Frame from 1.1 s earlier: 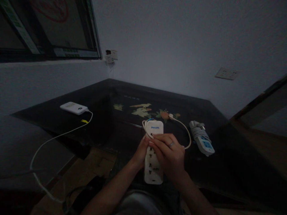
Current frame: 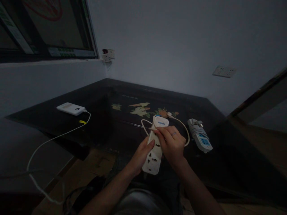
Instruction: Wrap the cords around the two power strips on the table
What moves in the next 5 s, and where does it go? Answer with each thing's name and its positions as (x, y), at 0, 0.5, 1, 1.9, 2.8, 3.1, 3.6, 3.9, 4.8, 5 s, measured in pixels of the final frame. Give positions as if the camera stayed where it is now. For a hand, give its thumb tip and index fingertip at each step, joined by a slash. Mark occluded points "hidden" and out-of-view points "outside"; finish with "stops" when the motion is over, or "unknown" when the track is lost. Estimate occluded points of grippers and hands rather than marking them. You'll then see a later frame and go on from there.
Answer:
white Philips power strip with cord: (155, 147) (154, 146) (144, 142) (143, 144) (150, 148) (150, 150) (149, 148) (152, 147) stops
left hand: (156, 140)/(157, 137) (157, 146)/(156, 139) (148, 143)/(149, 137) (147, 146)/(147, 138) (154, 154)/(153, 144) (153, 154)/(154, 145) (152, 150)/(151, 143) (156, 151)/(153, 139) (158, 150)/(154, 139) (158, 151)/(155, 139)
right hand: (157, 130)/(156, 130) (159, 132)/(156, 131) (165, 135)/(163, 138) (179, 135)/(171, 132) (170, 132)/(166, 129) (171, 133)/(173, 133) (169, 136)/(162, 129) (164, 138)/(156, 128) (160, 137)/(156, 121) (161, 136)/(155, 121)

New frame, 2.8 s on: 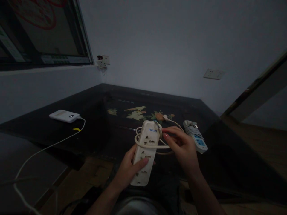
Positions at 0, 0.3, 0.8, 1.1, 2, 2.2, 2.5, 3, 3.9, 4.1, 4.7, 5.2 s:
left hand: (149, 158)/(148, 148) (148, 158)/(149, 149) (148, 155)/(147, 147) (152, 155)/(149, 143) (153, 154)/(150, 142) (154, 155)/(151, 143) (155, 157)/(148, 145) (150, 156)/(140, 135) (152, 158)/(145, 133) (153, 156)/(144, 133) (150, 151)/(137, 129) (150, 154)/(134, 131)
right hand: (164, 135)/(160, 132) (165, 136)/(167, 136) (163, 139)/(156, 132) (158, 141)/(150, 132) (155, 140)/(150, 125) (155, 139)/(149, 125) (154, 139)/(148, 126) (151, 140)/(146, 125) (148, 139)/(143, 129) (147, 139)/(144, 130) (153, 147)/(151, 147) (156, 144)/(153, 143)

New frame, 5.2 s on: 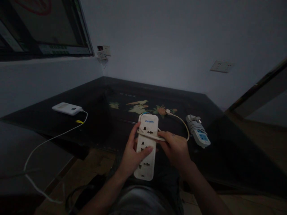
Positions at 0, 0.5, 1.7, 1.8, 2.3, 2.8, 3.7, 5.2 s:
white Philips power strip with cord: (146, 147) (148, 151) (146, 148) (148, 149) (150, 157) (152, 178) (144, 149) (143, 137)
left hand: (153, 147)/(136, 124) (154, 151)/(139, 125) (150, 145)/(139, 121) (152, 146)/(140, 121) (149, 157)/(141, 124) (131, 194)/(153, 147) (149, 149)/(152, 137) (141, 148)/(146, 135)
right hand: (159, 137)/(156, 136) (158, 135)/(161, 135) (165, 137)/(163, 139) (167, 137)/(164, 140) (165, 142)/(162, 148) (158, 142)/(165, 139) (139, 130)/(139, 128) (154, 129)/(151, 127)

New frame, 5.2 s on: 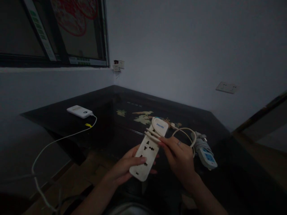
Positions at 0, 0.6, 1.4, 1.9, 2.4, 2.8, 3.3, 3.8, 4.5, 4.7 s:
white Philips power strip with cord: (150, 149) (154, 156) (152, 155) (148, 152) (160, 161) (164, 167) (158, 149) (153, 143) (156, 155) (154, 153)
left hand: (148, 160)/(152, 147) (149, 156)/(154, 151) (147, 155)/(153, 154) (137, 154)/(153, 162) (140, 163)/(160, 164) (145, 171)/(154, 164) (152, 154)/(154, 148) (152, 145)/(153, 141) (152, 152)/(157, 150) (152, 152)/(155, 147)
right hand: (162, 142)/(159, 140) (165, 141)/(163, 142) (165, 144)/(166, 144) (173, 156)/(171, 164) (166, 148)/(171, 146) (160, 134)/(164, 131) (161, 127)/(161, 126) (160, 130)/(161, 132) (163, 139)/(160, 140) (161, 138)/(158, 138)

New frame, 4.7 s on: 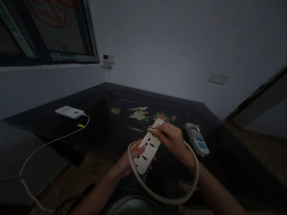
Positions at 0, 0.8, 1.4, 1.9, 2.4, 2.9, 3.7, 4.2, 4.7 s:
white Philips power strip with cord: (148, 147) (145, 139) (141, 114) (145, 110) (144, 115) (133, 111) (153, 124) (158, 127) (158, 136)
left hand: (146, 146)/(150, 141) (144, 142)/(138, 127) (142, 121)/(133, 105) (144, 122)/(138, 106) (143, 121)/(134, 106) (131, 115)/(131, 105) (150, 134)/(145, 113) (153, 141)/(155, 123) unknown
right hand: (154, 131)/(152, 132) (158, 142)/(148, 135) (209, 135)/(200, 124) (245, 95)/(226, 88) (257, 70)/(237, 83) (185, 142)/(181, 143) (175, 154)/(167, 141) (161, 139)/(156, 138) (162, 138)/(158, 139)

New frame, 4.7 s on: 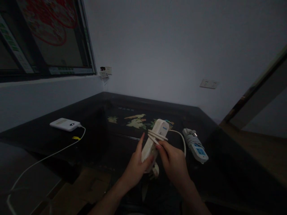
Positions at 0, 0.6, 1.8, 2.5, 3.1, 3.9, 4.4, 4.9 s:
white Philips power strip with cord: (154, 145) (155, 156) (152, 156) (155, 158) (154, 158) (142, 150) (143, 150) (167, 170)
right hand: (158, 146)/(155, 148) (159, 152)/(156, 157) (159, 156)/(160, 147) (165, 157)/(160, 148) (166, 157)/(159, 145) (171, 150)/(169, 155) (176, 158)/(176, 166) (160, 144)/(165, 140)

